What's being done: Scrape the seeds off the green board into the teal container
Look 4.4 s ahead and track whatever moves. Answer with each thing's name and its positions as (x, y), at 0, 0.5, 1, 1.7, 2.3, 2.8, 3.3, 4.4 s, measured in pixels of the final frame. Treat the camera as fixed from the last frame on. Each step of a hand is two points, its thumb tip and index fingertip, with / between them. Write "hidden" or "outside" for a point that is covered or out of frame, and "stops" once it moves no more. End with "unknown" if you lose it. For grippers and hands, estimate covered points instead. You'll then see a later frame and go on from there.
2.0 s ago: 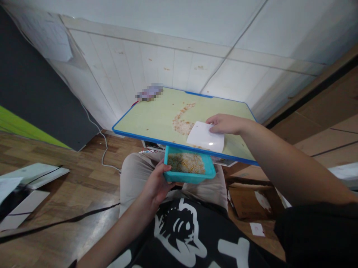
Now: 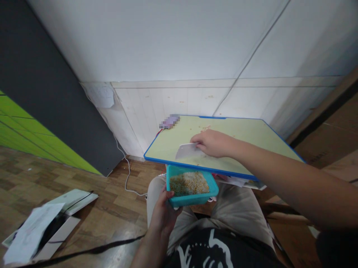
teal plastic container: (191, 185) (193, 186) (200, 190) (202, 190) (203, 190) (204, 191) hidden (212, 191)
white plastic scraper: (189, 151) (195, 155) (197, 165) (214, 173) (253, 142) (246, 133) (232, 145) (228, 155)
left hand: (174, 192)/(173, 182) (176, 193)/(175, 185) (184, 196)/(181, 185) (185, 195)/(181, 185) (188, 197)/(185, 186) (188, 197)/(184, 185) unknown
right hand: (197, 146)/(193, 150) (203, 153)/(199, 155) (207, 167)/(200, 168) (229, 179)/(218, 177) (262, 142)/(255, 139) (251, 132)/(247, 127) (236, 144)/(229, 139) (232, 153)/(225, 148)

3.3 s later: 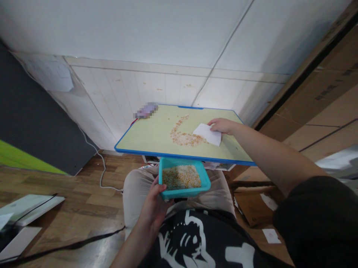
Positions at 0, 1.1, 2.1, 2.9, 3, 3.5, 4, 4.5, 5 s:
teal plastic container: hidden (187, 176) (187, 175) (183, 174) (182, 173) (179, 174) (180, 173) (180, 174) (172, 172)
white plastic scraper: (208, 134) (203, 143) (199, 152) (191, 133) (189, 133) (187, 138) (188, 143) (188, 144) (185, 135)
right hand: (211, 133)/(205, 129) (207, 141)/(201, 137) (202, 148)/(197, 144) (197, 128)/(191, 126) (194, 129)/(187, 127) (192, 133)/(186, 132) (192, 138)/(186, 137) (192, 138)/(186, 137) (189, 131)/(185, 130)

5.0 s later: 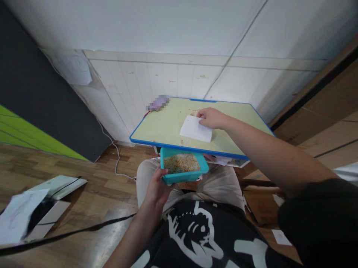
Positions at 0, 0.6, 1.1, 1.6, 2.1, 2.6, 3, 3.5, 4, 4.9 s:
teal plastic container: (183, 165) (184, 165) (182, 164) (173, 164) (178, 166) (180, 165) (181, 166) (181, 165) (184, 164) (186, 165)
white plastic scraper: (196, 129) (194, 137) (188, 127) (151, 134) (173, 141) (187, 120) (212, 118) (204, 126) (202, 130) (195, 134)
left hand: (168, 171)/(168, 164) (168, 170)/(168, 163) (166, 171)/(166, 163) (158, 171)/(157, 165) (162, 172)/(162, 164) (164, 171)/(164, 165) (164, 171)/(164, 163) (165, 169)/(165, 163) (169, 169)/(169, 162) (170, 170)/(170, 162)
right hand: (201, 124)/(196, 123) (198, 132)/(192, 131) (194, 123)/(187, 121) (159, 125)/(155, 130) (182, 134)/(180, 138) (197, 115)/(191, 115) (217, 114)/(212, 111) (208, 123)/(202, 122) (204, 127)/(199, 127) (196, 129)/(189, 129)

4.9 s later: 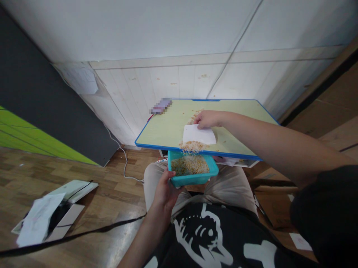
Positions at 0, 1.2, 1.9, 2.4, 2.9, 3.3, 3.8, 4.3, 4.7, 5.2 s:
teal plastic container: (192, 167) (192, 167) (193, 167) (191, 167) (187, 167) (181, 168) (181, 167) stops
white plastic scraper: (199, 135) (235, 130) (205, 142) (208, 124) (215, 112) (218, 106) (209, 109) (201, 116) (196, 121) (192, 127)
left hand: (176, 173)/(175, 165) (176, 173)/(176, 165) (176, 173)/(176, 164) (175, 173)/(174, 165) (169, 174)/(169, 168) (164, 172)/(163, 166) (165, 170)/(164, 164) (165, 170)/(164, 164) stops
right hand: (200, 130)/(193, 131) (239, 128)/(236, 127) (210, 139)/(206, 139) (211, 120)/(205, 117) unknown

